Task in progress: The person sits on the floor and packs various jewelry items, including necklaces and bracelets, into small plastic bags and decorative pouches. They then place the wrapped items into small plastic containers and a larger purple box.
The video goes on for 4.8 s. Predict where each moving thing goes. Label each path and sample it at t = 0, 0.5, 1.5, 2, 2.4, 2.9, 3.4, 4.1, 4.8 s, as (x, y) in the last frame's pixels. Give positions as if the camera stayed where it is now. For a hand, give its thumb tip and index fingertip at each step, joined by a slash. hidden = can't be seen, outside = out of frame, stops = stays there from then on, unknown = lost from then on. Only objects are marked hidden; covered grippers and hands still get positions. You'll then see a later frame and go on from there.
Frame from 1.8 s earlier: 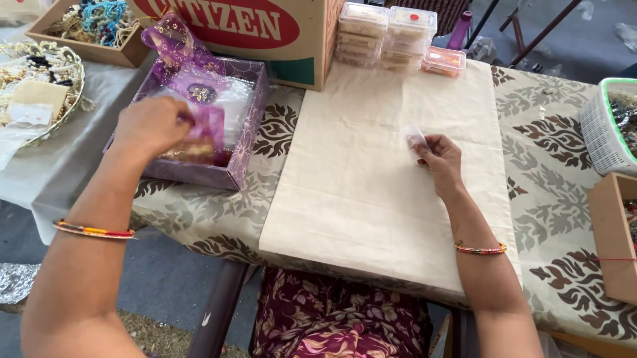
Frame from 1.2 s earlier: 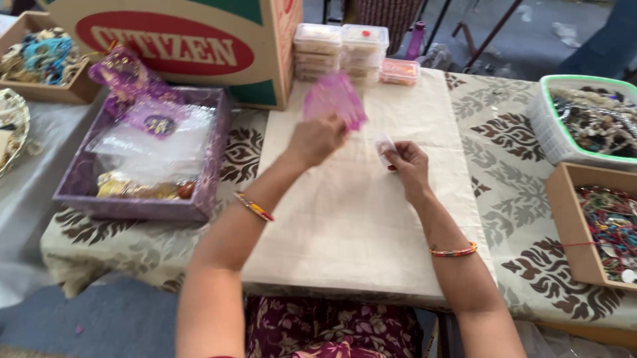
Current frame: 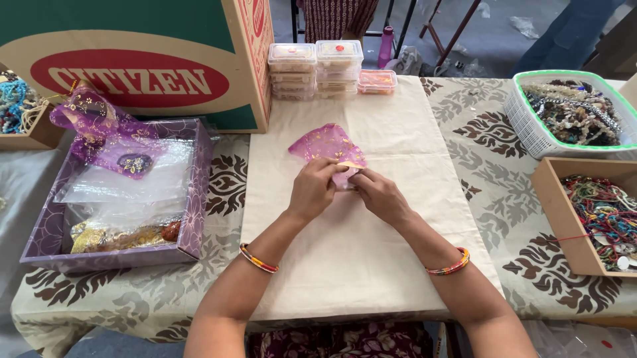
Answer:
purple organza pouch with gold trim: (328, 151) (356, 153) (383, 193) (380, 195) (376, 194) (342, 165) (361, 168) (351, 172) (355, 178)
small clear plastic jewelry bag: (343, 178) (362, 157) (354, 163) hidden hidden hidden hidden hidden hidden
left hand: (336, 177)/(346, 167) (362, 204)/(379, 181) (339, 171)/(330, 147) (352, 196)/(352, 178) (346, 176)/(347, 173) (314, 162)/(303, 151) (346, 177)/(331, 144) (330, 174)/(329, 158) (324, 173)/(326, 162)
right hand: (356, 186)/(351, 180) (377, 168)/(362, 165) (362, 189)/(355, 176) (354, 181)/(356, 175) (351, 183)/(354, 177) (378, 163)/(392, 139) (360, 182)/(357, 175) (390, 161)/(387, 151) (385, 166)/(384, 154)

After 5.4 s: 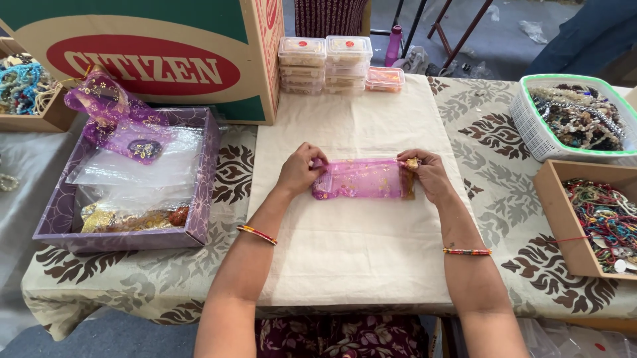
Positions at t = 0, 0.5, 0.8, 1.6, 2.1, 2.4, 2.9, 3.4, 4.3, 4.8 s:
purple organza pouch with gold trim: (363, 179) (363, 178) (354, 181) (359, 184) (361, 167) (335, 188) (342, 200) (352, 196) (362, 170) (363, 180)
left hand: (325, 169)/(325, 161) (333, 185)/(328, 177) (330, 199)/(326, 181) (323, 188)/(323, 164) (326, 168)/(327, 145) (323, 163)/(324, 156) (339, 180)/(343, 175) (346, 180)/(353, 169) (350, 177)/(349, 170) (348, 185)/(353, 173)
right hand: (403, 164)/(401, 160) (395, 158)/(400, 149) (381, 180)/(372, 173) (393, 179)/(400, 168) (391, 169)/(396, 166) (333, 231)/(333, 226) (358, 179)/(355, 166) (362, 185)/(358, 170) (360, 179)/(360, 173) (358, 176)/(363, 161)

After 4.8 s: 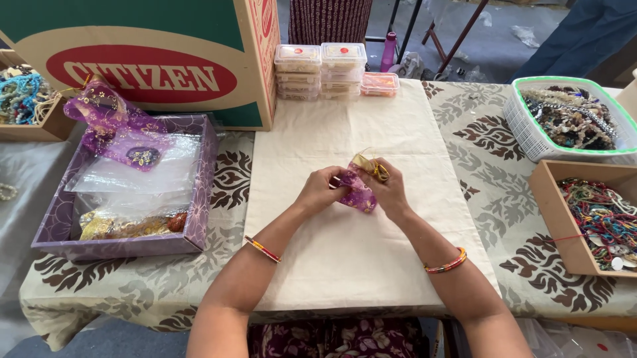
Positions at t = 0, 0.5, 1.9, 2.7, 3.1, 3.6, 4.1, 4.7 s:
purple organza pouch with gold trim: (361, 184) (342, 187) (364, 207) (348, 197) (361, 180) (363, 177) (365, 170) (355, 187)
left hand: (347, 188)/(352, 177) (337, 174)/(341, 175) (353, 184)/(354, 180) (350, 195)/(347, 152) (350, 197)/(342, 161) (350, 191)/(353, 186) (349, 189)/(352, 169) (351, 181)/(359, 177)
right hand: (356, 179)/(362, 165) (349, 195)/(348, 186) (454, 255)/(451, 236) (363, 190)/(368, 166) (387, 166)/(397, 151) (352, 223)/(352, 200) (358, 196)/(362, 184) (363, 200)/(356, 194)

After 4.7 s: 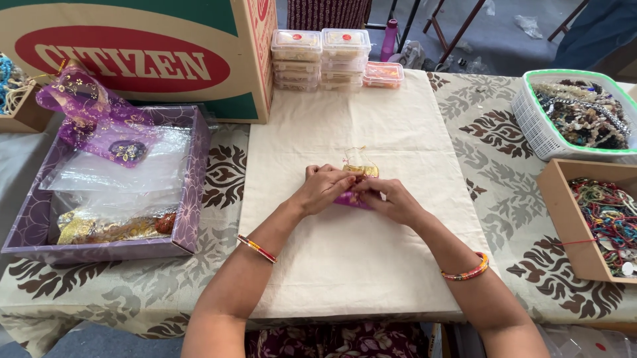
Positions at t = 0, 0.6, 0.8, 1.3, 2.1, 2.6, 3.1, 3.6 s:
left hand: (351, 181)/(359, 175) (349, 195)/(338, 164) (352, 192)/(346, 167) (349, 189)/(353, 165) (352, 185)/(356, 163) (353, 196)/(356, 161) (337, 187)/(342, 186) (347, 187)/(341, 183)
right hand: (363, 200)/(356, 194) (360, 192)/(370, 160) (358, 191)/(364, 165) (361, 182)/(360, 170) (360, 196)/(351, 190) (361, 181)/(362, 150) (367, 196)/(358, 191) (362, 190)/(354, 181)

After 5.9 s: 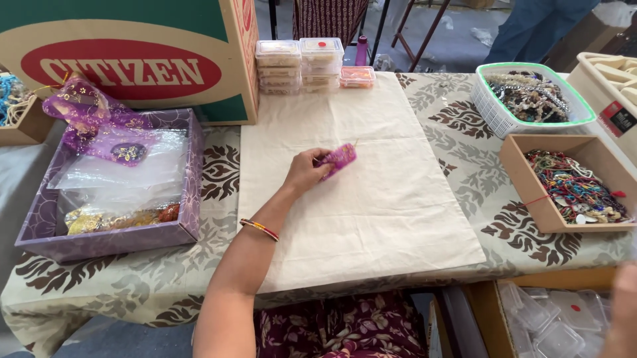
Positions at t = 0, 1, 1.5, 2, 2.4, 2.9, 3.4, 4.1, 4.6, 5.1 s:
purple organza pouch with gold trim: (338, 159) (323, 133) (337, 133) (338, 144) (336, 145) (340, 148) (354, 152) (358, 150) (352, 157) (350, 162)
small clear plastic hinged container: hidden (340, 148) (344, 152) (342, 161) (340, 159) (350, 170) (353, 176) (342, 144) (355, 159) (356, 157)
left hand: (332, 164)/(331, 153) (333, 157)/(319, 140) (340, 162)/(333, 140) (342, 170)/(333, 148) (342, 176)/(330, 150) (339, 193)/(336, 151) (339, 195)/(348, 157) (338, 161)/(316, 130) (340, 180)/(339, 132) (348, 175)/(341, 154)

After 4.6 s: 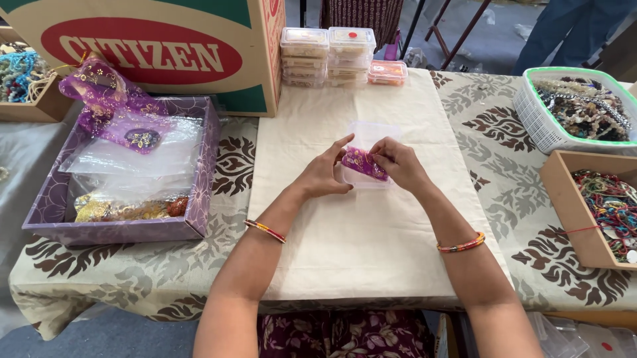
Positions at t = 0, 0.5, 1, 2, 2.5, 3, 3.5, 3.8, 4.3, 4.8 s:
purple organza pouch with gold trim: (364, 164) (361, 169) (367, 170) (367, 168) (358, 157) (359, 155) (378, 114) (396, 60) (383, 50) (377, 43)
small clear plastic hinged container: (367, 167) (368, 164) (369, 163) (369, 163) (361, 157) (360, 156) (381, 115) (397, 60) (384, 50) (377, 43)
left hand: (350, 189)/(353, 137) (359, 183)/(353, 160) (357, 183)/(352, 169) (352, 181)/(349, 170) (346, 174)/(342, 144) (345, 161)/(348, 137) (359, 175)/(339, 123) (362, 187)/(355, 139) (363, 188)/(356, 140) (355, 171)/(348, 129)
right hand: (375, 158)/(373, 152) (375, 162)/(368, 162) (383, 170)/(380, 167) (381, 169)/(391, 130) (377, 175)/(372, 158) (378, 160)/(376, 142) (398, 131)/(396, 110) (416, 79)/(417, 63) (404, 69)/(403, 54) (377, 147)/(368, 133)

